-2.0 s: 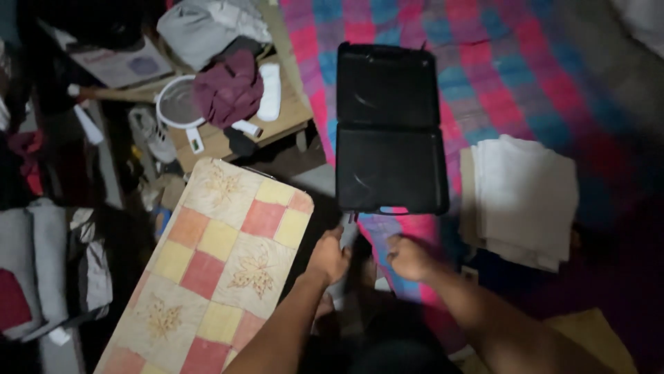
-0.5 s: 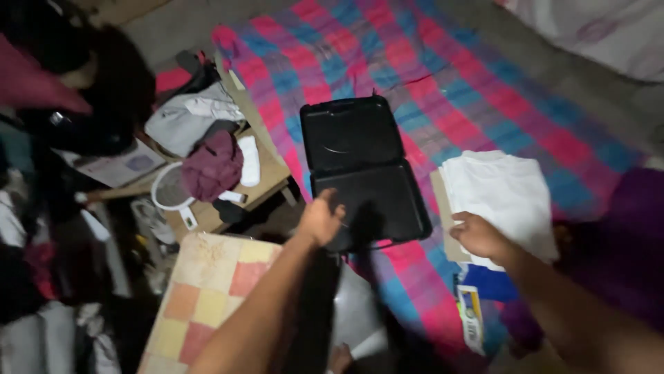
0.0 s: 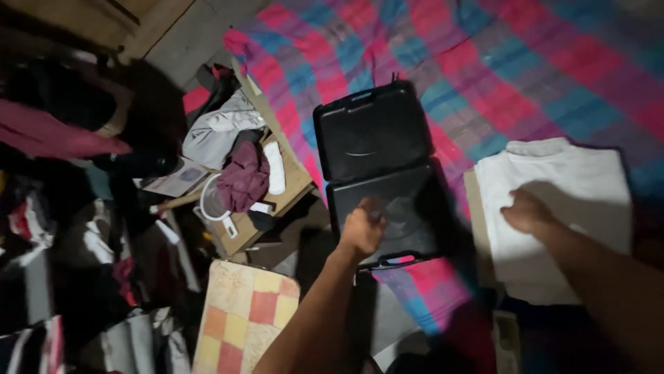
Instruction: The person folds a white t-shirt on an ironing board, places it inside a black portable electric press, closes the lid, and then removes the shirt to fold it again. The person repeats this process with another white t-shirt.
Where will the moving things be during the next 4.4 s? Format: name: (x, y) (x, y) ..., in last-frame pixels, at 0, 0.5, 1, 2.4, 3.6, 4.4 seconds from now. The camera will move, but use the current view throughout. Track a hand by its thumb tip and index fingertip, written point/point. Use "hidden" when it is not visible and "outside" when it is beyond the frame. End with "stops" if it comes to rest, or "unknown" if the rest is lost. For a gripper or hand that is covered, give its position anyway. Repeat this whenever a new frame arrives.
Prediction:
white t-shirt: (555, 218) (554, 229) (568, 195) outside outside outside
left hand: (382, 219)/(376, 204) (389, 214)/(383, 197) (390, 218)/(383, 201) outside outside outside
right hand: (501, 209)/(510, 195) (543, 213)/(546, 199) (487, 192)/(496, 173) outside outside outside

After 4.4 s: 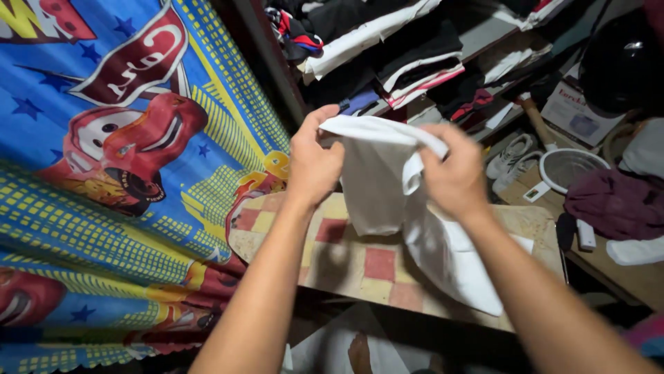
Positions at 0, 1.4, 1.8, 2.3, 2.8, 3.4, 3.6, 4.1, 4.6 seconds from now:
white t-shirt: (405, 197) (317, 214) (306, 278) (239, 309) (228, 309) (147, 333) (179, 319) (326, 256) (383, 225)
left hand: (342, 139)/(337, 109) (234, 175)/(246, 176) (268, 235)/(276, 202) (186, 263)/(188, 256) (131, 281)/(136, 275) (47, 283)/(57, 281) (83, 272)/(88, 266) (235, 202)/(236, 195) (292, 156)/(294, 153)
right hand: (423, 146)/(419, 135) (347, 167)/(348, 168) (249, 215)/(262, 221) (263, 297)/(276, 287) (344, 292)/(348, 283) (314, 301)/(318, 294) (326, 273)/(333, 265) (453, 206)/(467, 205) (488, 154)/(503, 151)

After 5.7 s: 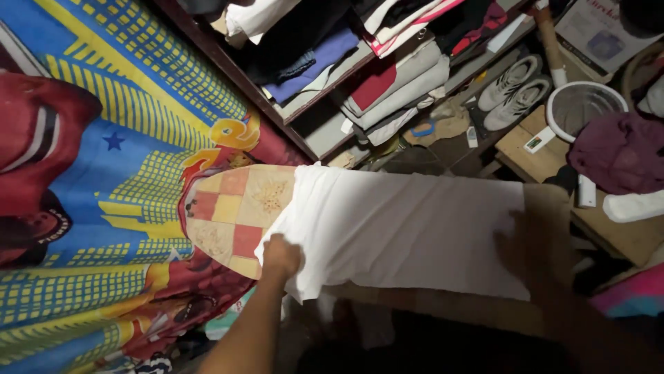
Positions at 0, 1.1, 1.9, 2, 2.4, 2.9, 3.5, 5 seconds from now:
white t-shirt: (399, 231) (374, 229) (353, 224) (349, 223) (333, 228) (330, 223) (324, 226) (349, 228)
left hand: (295, 245)/(280, 236) (257, 216)/(250, 216) (237, 226)/(237, 230) (236, 225)/(236, 229) (230, 221)/(226, 222) (265, 166)/(262, 166) (244, 161)/(239, 159) (234, 266)/(236, 273)
right hand: (498, 232)/(511, 211) (508, 278)/(527, 286) (438, 286)/(453, 257) (410, 280)/(422, 250) (366, 286)/(369, 258) (371, 305)/(376, 279) (362, 295)/(371, 262) (420, 295)/(423, 267)

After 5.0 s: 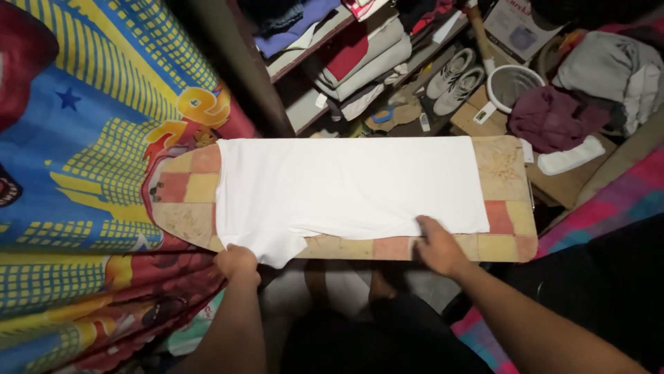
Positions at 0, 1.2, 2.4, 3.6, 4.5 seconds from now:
white t-shirt: (348, 189) (344, 211) (345, 204) (338, 197) (321, 209)
left hand: (229, 244)/(230, 253) (227, 275)/(224, 280) (227, 268)/(221, 266) (213, 244)/(204, 246) (214, 154)/(202, 148)
right hand: (420, 242)/(419, 218) (493, 268)/(500, 270) (412, 226)/(415, 192) (404, 231)/(401, 196) (382, 268)/(398, 235)

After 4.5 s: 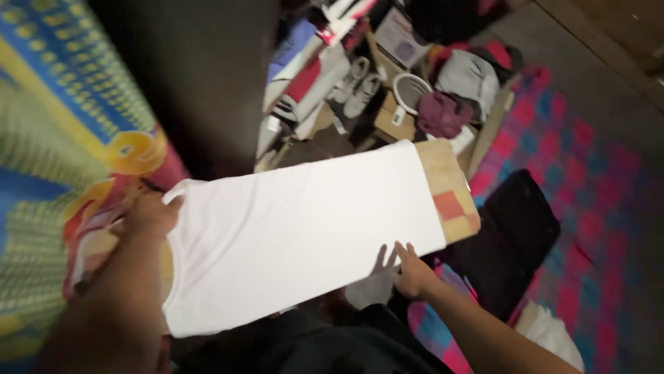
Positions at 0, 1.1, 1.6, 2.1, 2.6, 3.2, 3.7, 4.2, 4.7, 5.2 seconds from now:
white t-shirt: (306, 234) (309, 236) (312, 221) (312, 221) (312, 221) (312, 221) (314, 218) (302, 224) (309, 224) (312, 221)
left hand: (178, 198)/(156, 193) (163, 214)/(159, 203) (230, 296)/(216, 274) (299, 335)/(280, 313) (294, 351)/(266, 334) (271, 365)/(245, 353) (207, 339)/(204, 334) (185, 317)/(197, 318) (206, 344)/(200, 343) (192, 340)/(190, 339)
right hand: (397, 276)/(400, 241) (374, 275)/(375, 242) (401, 269)/(404, 237) (454, 248)/(456, 227) (452, 249)/(458, 232) (434, 257)/(435, 251) (426, 258)/(425, 262) (441, 270)/(439, 266) (429, 255)/(432, 246) (425, 261)/(422, 253)

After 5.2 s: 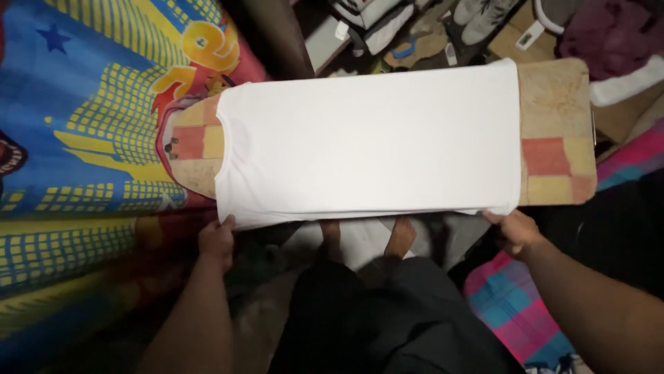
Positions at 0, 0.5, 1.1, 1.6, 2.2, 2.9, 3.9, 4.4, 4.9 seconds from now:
white t-shirt: (368, 145) (359, 155) (357, 155) (355, 160) (356, 161) (354, 161) (353, 138) stops
left hand: (232, 217)/(235, 218) (232, 212)/(234, 217) (257, 231)/(263, 233) (229, 222)/(241, 223) (249, 227)/(255, 232) (228, 219)/(228, 225) (217, 161)/(228, 166) (210, 191)/(207, 186) (222, 198)/(214, 190)
right hand: (485, 215)/(488, 206) (502, 223)/(504, 232) (505, 226)/(505, 232) (509, 227)/(509, 235) (504, 231)/(502, 238) (504, 226)/(505, 226) (510, 162)/(505, 168) (502, 204)/(502, 206) (486, 209)/(492, 198)

